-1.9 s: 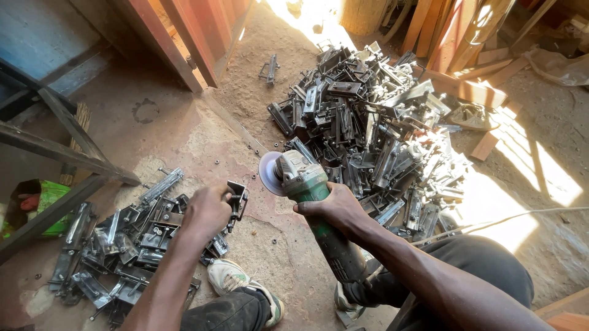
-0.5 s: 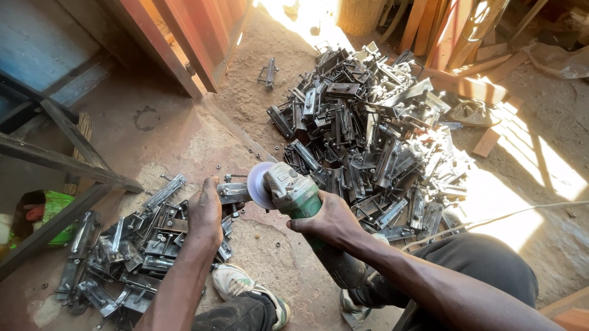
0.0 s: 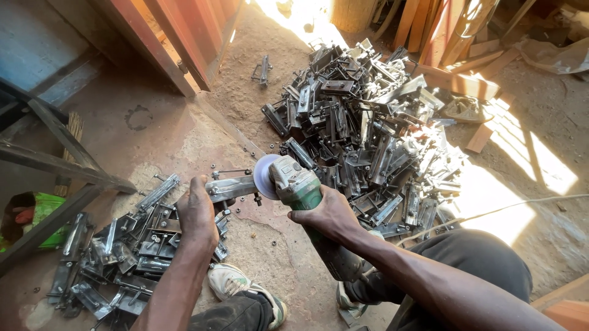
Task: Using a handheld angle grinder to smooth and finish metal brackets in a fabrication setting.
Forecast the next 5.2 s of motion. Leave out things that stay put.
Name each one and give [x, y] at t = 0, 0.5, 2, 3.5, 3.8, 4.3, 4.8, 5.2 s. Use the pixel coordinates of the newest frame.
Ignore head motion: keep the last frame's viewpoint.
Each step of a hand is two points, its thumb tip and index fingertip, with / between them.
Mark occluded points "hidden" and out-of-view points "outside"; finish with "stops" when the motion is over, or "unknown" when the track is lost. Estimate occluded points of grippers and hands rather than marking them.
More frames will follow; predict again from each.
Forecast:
green angle grinder: [313, 211] [310, 208] [327, 200] stops
left hand: [206, 177]/[215, 187] [205, 179]/[212, 186] [200, 170]/[205, 179] [200, 176]/[206, 185] stops
right hand: [286, 215]/[303, 202] [285, 211]/[302, 200] [303, 207]/[324, 195] [297, 205]/[317, 193] stops

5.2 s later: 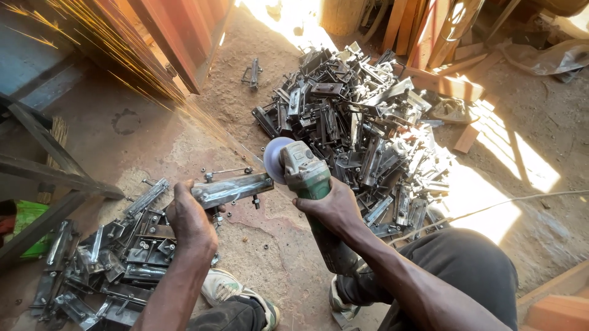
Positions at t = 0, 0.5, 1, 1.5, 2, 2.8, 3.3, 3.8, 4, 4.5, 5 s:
green angle grinder: [315, 200] [312, 201] [314, 203] [307, 209] [312, 207] [347, 176] [348, 182] [340, 181] [331, 185] [320, 198] [316, 198]
metal bracket with bolts: hidden hidden hidden hidden hidden [299, 176] [300, 172] [287, 175] [271, 182] [223, 247] [211, 233]
left hand: [190, 180]/[194, 190] [186, 176]/[193, 187] [181, 175]/[188, 185] [195, 178]/[200, 188] [194, 180]/[200, 188] [310, 209]/[305, 208] [318, 211]/[311, 207] [312, 198]/[295, 198] [286, 204]/[276, 195] [242, 230]/[227, 205] [219, 242]/[225, 232]
right hand: [288, 204]/[308, 194] [289, 205]/[309, 195] [292, 207]/[313, 196] [282, 214]/[298, 199] [284, 211]/[304, 199] [321, 176]/[342, 176] [325, 180]/[343, 174] [314, 181]/[332, 176] [308, 186]/[327, 181] [298, 201]/[311, 184] [294, 199]/[306, 186]

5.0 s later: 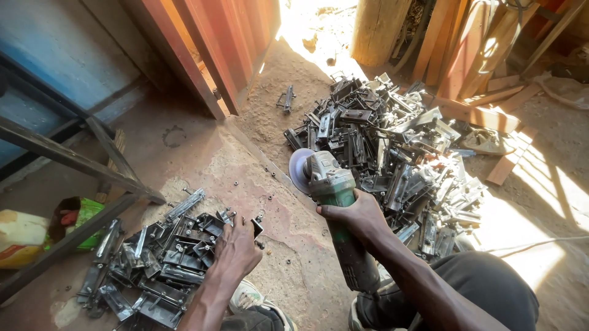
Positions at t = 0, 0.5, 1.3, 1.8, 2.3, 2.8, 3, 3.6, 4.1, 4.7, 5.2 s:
green angle grinder: [338, 212] [336, 220] [337, 234] [327, 244] stops
metal bracket with bolts: [247, 226] [267, 217] [276, 226] [270, 219] [275, 223] [278, 224] [278, 223] [272, 223] [275, 223] [273, 219] [271, 219]
left hand: [245, 249]/[251, 240] [257, 240]/[249, 207] [252, 247]/[260, 233] [247, 242]/[259, 211] [259, 229]/[271, 229] [257, 237]/[270, 229] [253, 237]/[262, 231] [255, 235]/[265, 228] [258, 232]/[266, 227] [253, 231]/[259, 229] [253, 232]/[259, 228]
right hand: [318, 211]/[329, 200] [319, 222]/[328, 210] [317, 239]/[324, 221] [307, 246]/[312, 228] [306, 246]/[312, 230] [300, 247]/[313, 234] [306, 243]/[318, 233] [301, 248]/[315, 235] [304, 245]/[318, 235] stops

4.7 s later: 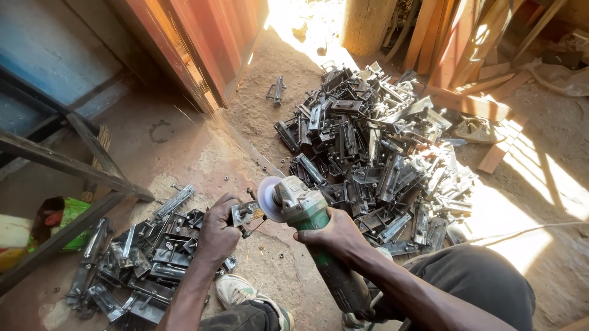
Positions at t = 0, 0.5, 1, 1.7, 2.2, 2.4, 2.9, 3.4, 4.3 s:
green angle grinder: [317, 235] [314, 234] [312, 234] [319, 228] [318, 228] [317, 227] [314, 225] [315, 224] [324, 218]
left hand: [240, 225]/[246, 223] [240, 226]/[246, 222] [243, 223]/[246, 222] [237, 220]/[245, 219] [236, 220]/[242, 222] [232, 219]/[238, 221] [232, 217]/[235, 223] [235, 216]/[239, 220] [227, 216]/[234, 217]
right hand: [294, 236]/[307, 226] [291, 239]/[307, 227] [288, 240]/[303, 226] [295, 230]/[311, 220] [294, 232]/[310, 221] [293, 228]/[309, 218] [294, 226]/[308, 216] [295, 228]/[308, 217] [302, 219]/[318, 215]

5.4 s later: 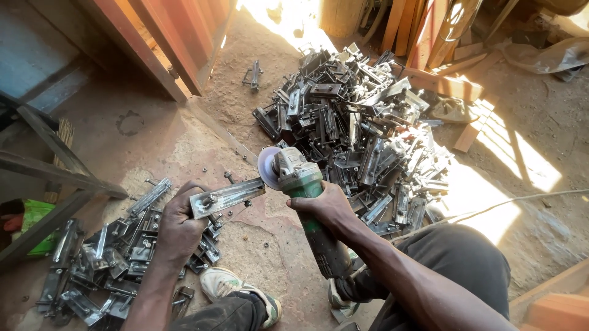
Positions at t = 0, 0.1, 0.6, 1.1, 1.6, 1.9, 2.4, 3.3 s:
left hand: [208, 214]/[214, 215] [211, 212]/[215, 215] [217, 208]/[218, 215] [220, 207]/[220, 216] [213, 212]/[213, 209] [209, 220]/[206, 205] stops

